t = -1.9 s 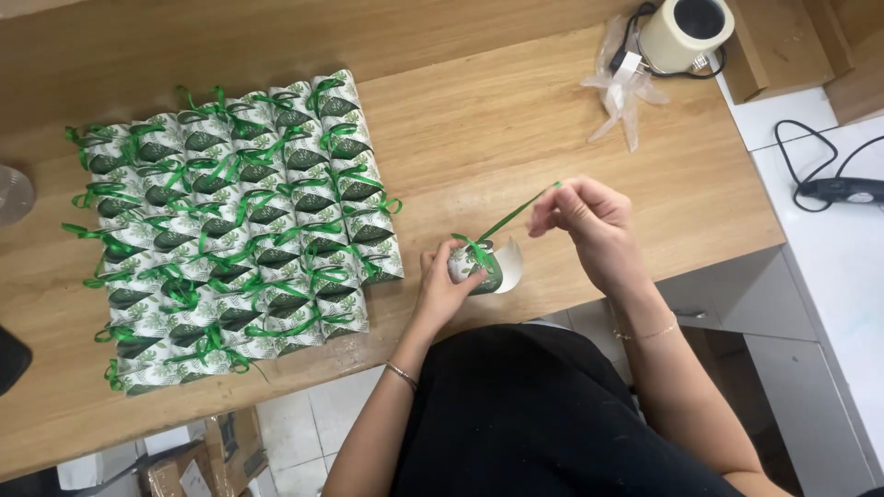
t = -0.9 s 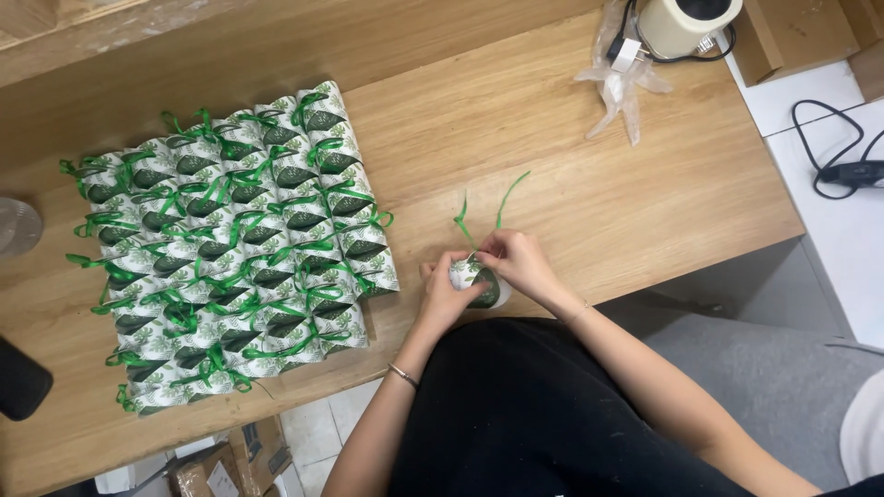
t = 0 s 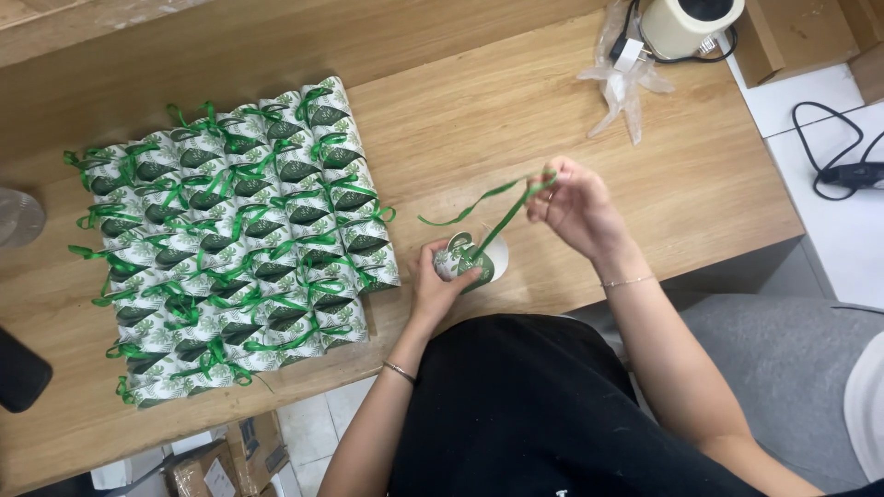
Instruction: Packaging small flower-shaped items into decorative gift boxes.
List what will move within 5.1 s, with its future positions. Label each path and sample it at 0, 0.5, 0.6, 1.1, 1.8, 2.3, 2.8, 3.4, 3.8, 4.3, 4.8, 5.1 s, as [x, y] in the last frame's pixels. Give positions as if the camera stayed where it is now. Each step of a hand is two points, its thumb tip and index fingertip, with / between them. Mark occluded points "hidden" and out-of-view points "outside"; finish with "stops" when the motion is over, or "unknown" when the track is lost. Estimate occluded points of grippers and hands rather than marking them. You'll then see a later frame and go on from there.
green and white gift box: [470, 261] [474, 272] [477, 273] [472, 269] [470, 274] [460, 265] [449, 267] [462, 284] stops
green ribbon: [518, 193] [495, 206] [480, 195] stops
small printed plastic bag: hidden hidden hidden hidden hidden [457, 266] [458, 268] [474, 240] [473, 242] [474, 221] [471, 250] [471, 236]
small white flower: hidden hidden hidden hidden hidden hidden [453, 270] [467, 242] [464, 241] [458, 227] [458, 255] [455, 244]
left hand: [478, 273]/[443, 244] [480, 300]/[451, 247] [482, 292]/[452, 249] [474, 286]/[457, 260] [466, 289]/[448, 268] [441, 301]/[442, 282] [448, 302]/[425, 250] [424, 254]/[429, 237] [454, 247]/[448, 231] [451, 241]/[438, 242] [468, 255]/[468, 241] [472, 245]/[465, 226]
right hand: [549, 181]/[547, 190] [531, 211]/[536, 202] [508, 237]/[506, 227] [476, 267]/[478, 263] [471, 279]/[470, 276] [481, 262]/[480, 254] [456, 291]/[468, 249] [473, 263]/[477, 233] [479, 256]/[473, 235] [509, 214]/[488, 215] [497, 245]/[489, 248] [502, 225]/[489, 222]

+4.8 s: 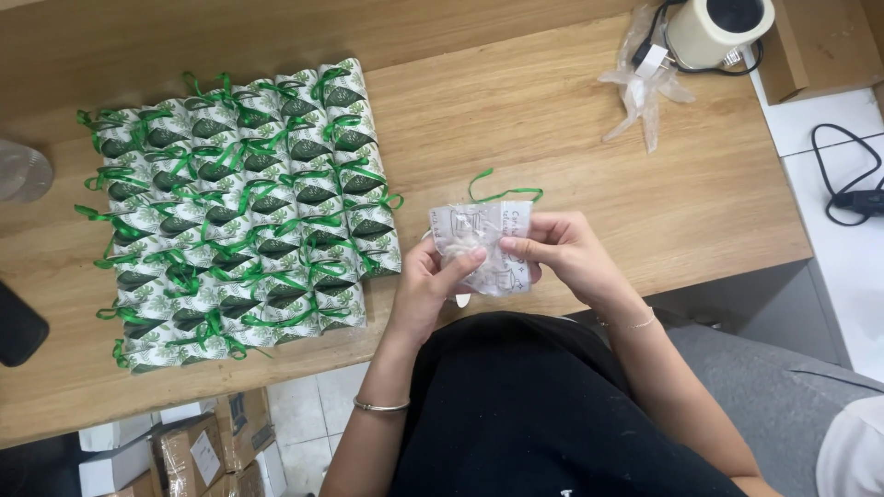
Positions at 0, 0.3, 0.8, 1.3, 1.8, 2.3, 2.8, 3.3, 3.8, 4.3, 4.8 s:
small printed plastic bag: [481, 247] [481, 233] [490, 254] [497, 253] [466, 240] [476, 246] [469, 254] [413, 361] [505, 307] [479, 307] [474, 305]
small white flower: [467, 251] [465, 240] [474, 261] [477, 257] [448, 244] [459, 242] [474, 257] [506, 222] [507, 228] [499, 235] [507, 239]
left hand: [477, 251]/[478, 237] [482, 242]/[476, 222] [497, 263]/[482, 233] [503, 264]/[487, 235] [459, 247]/[453, 225] [462, 250]/[464, 231] [452, 257]/[454, 246] [382, 277]/[423, 291] [516, 253]/[517, 235] [488, 259]/[493, 248] [493, 257]/[488, 251]
right hand: [507, 243]/[498, 246] [514, 224]/[500, 220] [508, 260]/[494, 235] [513, 259]/[497, 236] [530, 229]/[513, 218] [495, 251]/[492, 248] [498, 262]/[490, 252] [533, 220]/[520, 211] [529, 239]/[519, 231] [518, 241]/[510, 239] [521, 241]/[512, 240]

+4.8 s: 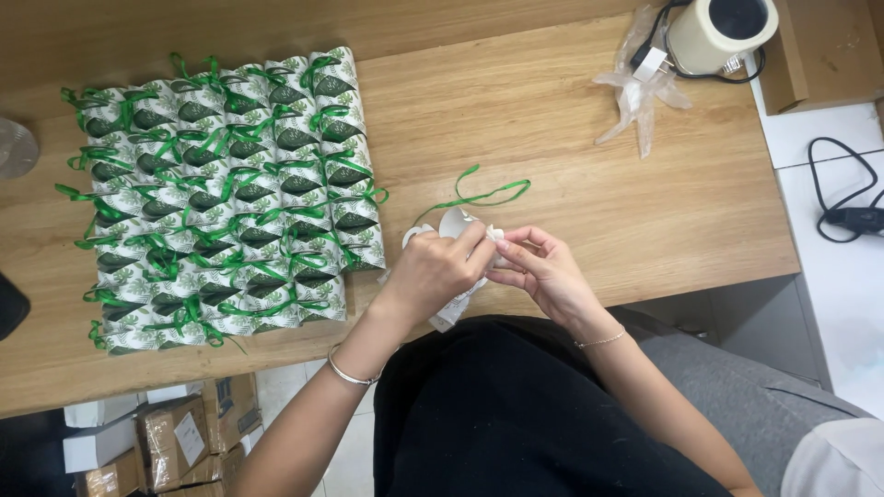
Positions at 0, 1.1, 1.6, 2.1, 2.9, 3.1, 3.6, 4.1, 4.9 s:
small printed plastic bag: [454, 304] [476, 299] [466, 327] [480, 318] [465, 302] [463, 304] [468, 315] [455, 324] [433, 372]
small white flower: [492, 239] [503, 240] [503, 231] [501, 226] [488, 242] [477, 233] [489, 227] [504, 206] [384, 89]
left hand: [476, 256]/[471, 250] [493, 235]/[497, 223] [484, 274]/[472, 233] [503, 260]/[485, 207] [476, 262]/[461, 232] [474, 256]/[451, 219] [474, 243]/[466, 206] [453, 253]/[460, 242] [402, 359]/[382, 354]
right hand: [506, 241]/[498, 240] [522, 235]/[511, 232] [532, 227]/[506, 212] [527, 218]/[491, 209] [514, 218]/[478, 205] [511, 218]/[477, 202] [511, 246]/[482, 188] [512, 232]/[500, 177] [382, 109]/[385, 77]

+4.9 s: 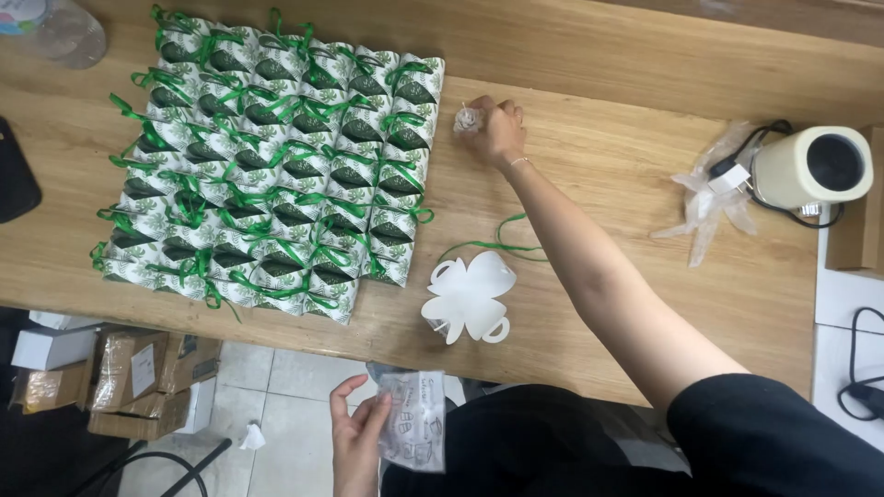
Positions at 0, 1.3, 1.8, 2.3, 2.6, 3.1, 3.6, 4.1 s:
green and white gift box: [468, 297] [468, 297] [468, 297] [468, 297] [468, 297] [468, 297] [468, 297] [514, 289]
small printed plastic bag: [412, 420] [348, 289] [314, 282] [343, 282] [352, 304] [310, 295] [234, 248] [167, 187]
left hand: [386, 397]/[368, 380] [316, 321]/[313, 307] [279, 319]/[278, 303] [270, 312]/[240, 253] [319, 302]/[318, 294] [254, 269]/[261, 259] [180, 204]/[183, 211] [140, 178]/[114, 174]
right hand: [457, 138]/[472, 108] [373, 324]/[359, 328] [341, 347]/[328, 344] [406, 319]/[394, 331] [402, 329]/[401, 320] [308, 278]/[323, 276] [274, 220]/[274, 229] [485, 316]/[536, 303]

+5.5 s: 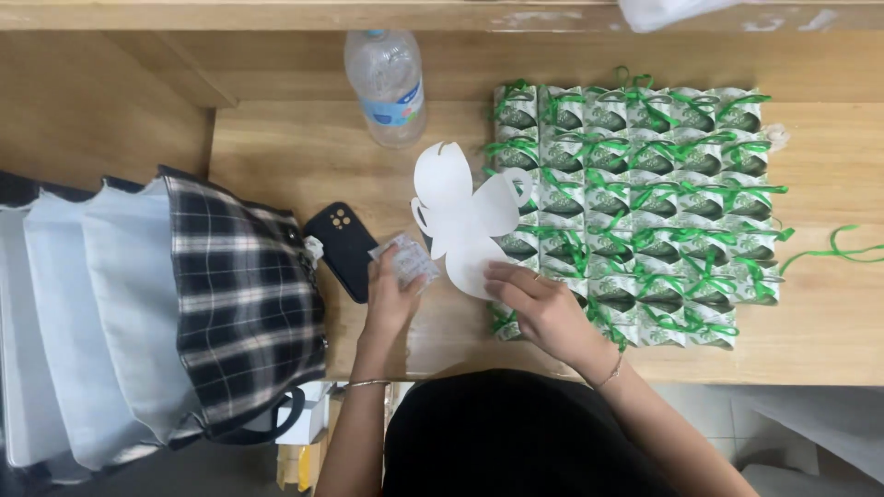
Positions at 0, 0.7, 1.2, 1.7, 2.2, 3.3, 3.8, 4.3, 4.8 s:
green and white gift box: [467, 221] [514, 252] [666, 309] [644, 336] [570, 328] [276, 142] [231, 125] [286, 136] [286, 136]
green ribbon: [840, 251] [840, 251] [840, 251] [843, 243] [778, 222] [406, 209] stops
green and white gift box: [511, 323] [511, 323] [511, 323] [511, 323] [511, 323] [511, 323] [511, 323] [511, 323] [530, 303]
green ribbon: [474, 332] [474, 332] [474, 332] [474, 332] [474, 332] [474, 332] [474, 332] [474, 332] [514, 297]
left hand: [422, 279]/[394, 246] [487, 251]/[486, 225] [616, 303]/[609, 291] [598, 347]/[585, 334] [534, 360]/[516, 337] [296, 181]/[280, 160] [243, 151]/[249, 145] [514, 279]/[499, 242] [511, 324]/[515, 285]
right hand: [519, 302]/[492, 287] [551, 338]/[569, 312] [828, 329]/[814, 322] [822, 254]/[839, 235] [770, 234]/[775, 239] [472, 299]/[471, 284] [539, 306]/[538, 294] [676, 326]/[681, 315] [571, 312]/[571, 297]

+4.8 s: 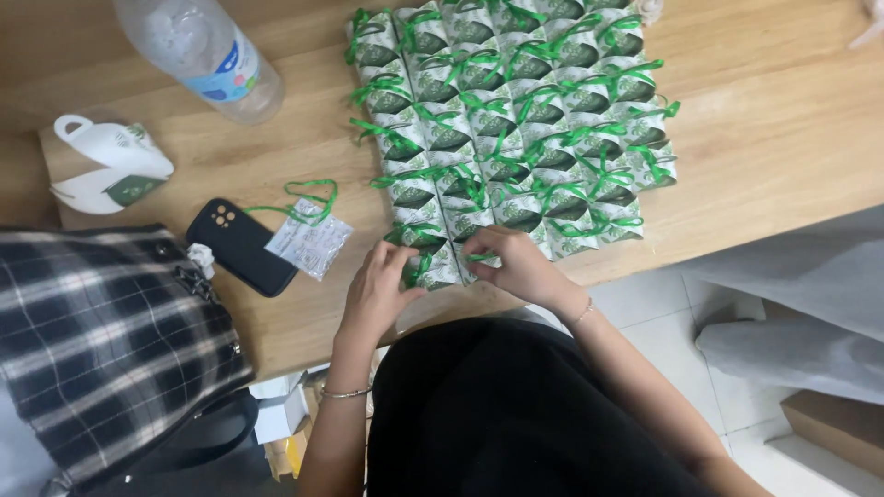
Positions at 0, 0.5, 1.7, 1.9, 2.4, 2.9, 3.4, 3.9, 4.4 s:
green and white gift box: [431, 268] [422, 269] [404, 268] [404, 264] [413, 271] [421, 282] [432, 269] [412, 260] [415, 253]
green ribbon: [420, 265] [422, 267] [393, 242] [394, 235] [426, 226] [448, 194] [441, 214] [431, 228] [435, 222]
left hand: [421, 293]/[414, 254] [417, 291]/[399, 268] [362, 252]/[360, 240] [357, 247]/[350, 215] [419, 275]/[407, 230] [420, 272]/[414, 240] [434, 267]/[406, 229] [414, 262]/[374, 223] [424, 266]/[379, 219]
right hand: [471, 267]/[467, 251] [430, 272]/[424, 261] [434, 259]/[427, 249] [424, 265]/[421, 255] [425, 248]/[425, 243] [442, 194]/[447, 182] [427, 233]/[433, 227] [421, 241]/[424, 235] [424, 232]/[431, 228]

